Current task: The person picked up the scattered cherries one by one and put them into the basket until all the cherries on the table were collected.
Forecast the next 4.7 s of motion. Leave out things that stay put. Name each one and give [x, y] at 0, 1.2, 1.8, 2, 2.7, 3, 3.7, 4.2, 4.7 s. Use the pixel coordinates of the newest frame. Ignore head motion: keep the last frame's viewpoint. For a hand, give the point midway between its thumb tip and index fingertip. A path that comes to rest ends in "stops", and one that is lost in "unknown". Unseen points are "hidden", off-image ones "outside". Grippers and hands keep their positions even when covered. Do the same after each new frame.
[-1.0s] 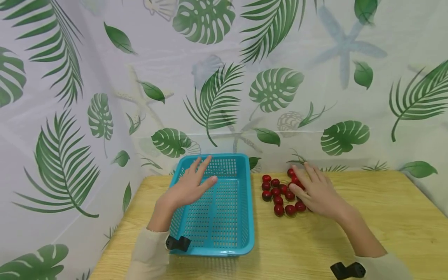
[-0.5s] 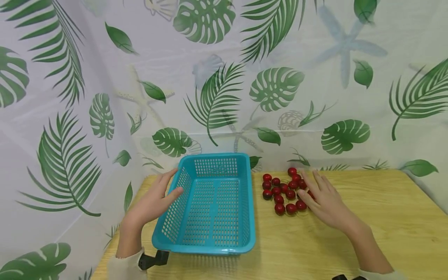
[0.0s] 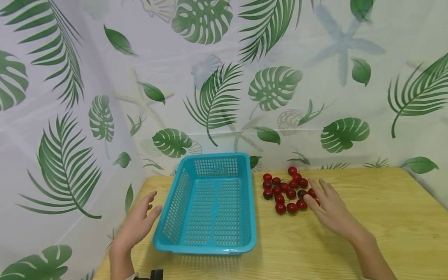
left hand: [172, 192] [179, 194] [181, 196] stops
right hand: [307, 183] [313, 182] [313, 183] [313, 185] [314, 196] [316, 197] [318, 198] [315, 197] [319, 203]

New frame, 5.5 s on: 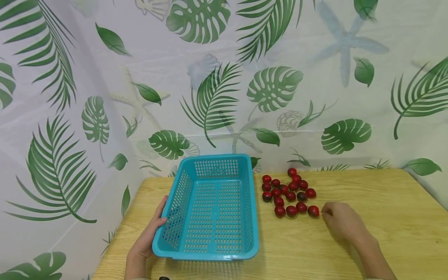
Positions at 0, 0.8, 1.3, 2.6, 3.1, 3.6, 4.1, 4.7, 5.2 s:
red cherry: [313, 211] [308, 202] [295, 202] [228, 232] [220, 235] [228, 245] stops
right hand: [321, 210] [315, 202] [304, 202] [244, 224] [236, 226] [243, 230] [243, 230] [229, 221] [247, 201]

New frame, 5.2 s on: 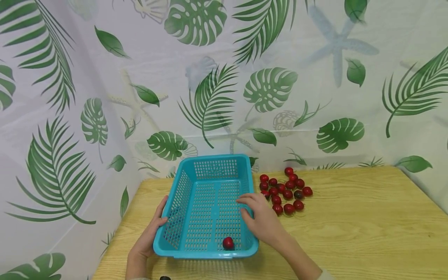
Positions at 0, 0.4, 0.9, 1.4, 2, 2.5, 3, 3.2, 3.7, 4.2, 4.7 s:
red cherry: [288, 209] [288, 209] [288, 209] [288, 209] [288, 209] [291, 209] [292, 209] [292, 208] [292, 208] [292, 195] [279, 185]
right hand: [245, 200] [277, 189] [298, 194] [302, 201] [300, 213] [300, 215] [301, 217] [299, 216] [301, 218] [297, 204] [284, 196]

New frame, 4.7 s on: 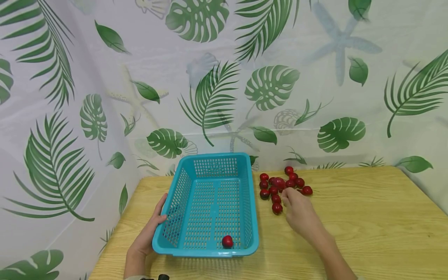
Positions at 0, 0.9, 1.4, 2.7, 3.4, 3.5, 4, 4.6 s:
red cherry: [279, 184] [230, 201] [210, 218] hidden hidden hidden [239, 237] [239, 237]
right hand: [284, 195] [245, 211] [237, 225] [237, 227] [228, 221] [228, 221] [236, 203] [291, 195]

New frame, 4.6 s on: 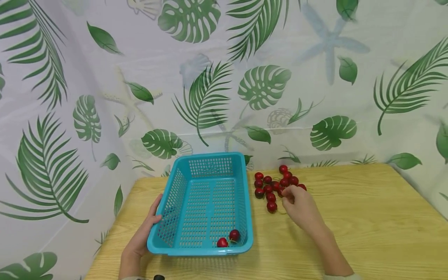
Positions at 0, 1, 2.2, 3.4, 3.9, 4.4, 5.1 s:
right hand: [285, 193] [292, 207] [284, 210] [289, 205] [296, 203] [295, 205] [284, 209]

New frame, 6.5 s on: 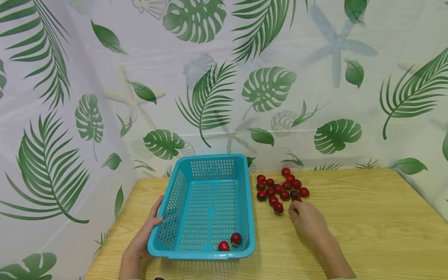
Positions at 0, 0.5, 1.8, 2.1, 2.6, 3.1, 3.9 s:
red cherry: [278, 208] [278, 197] [260, 193] [249, 198] [228, 217] [222, 229] [230, 239]
right hand: [291, 207] [291, 199] [274, 197] [265, 201] [248, 213] [242, 222] [240, 226]

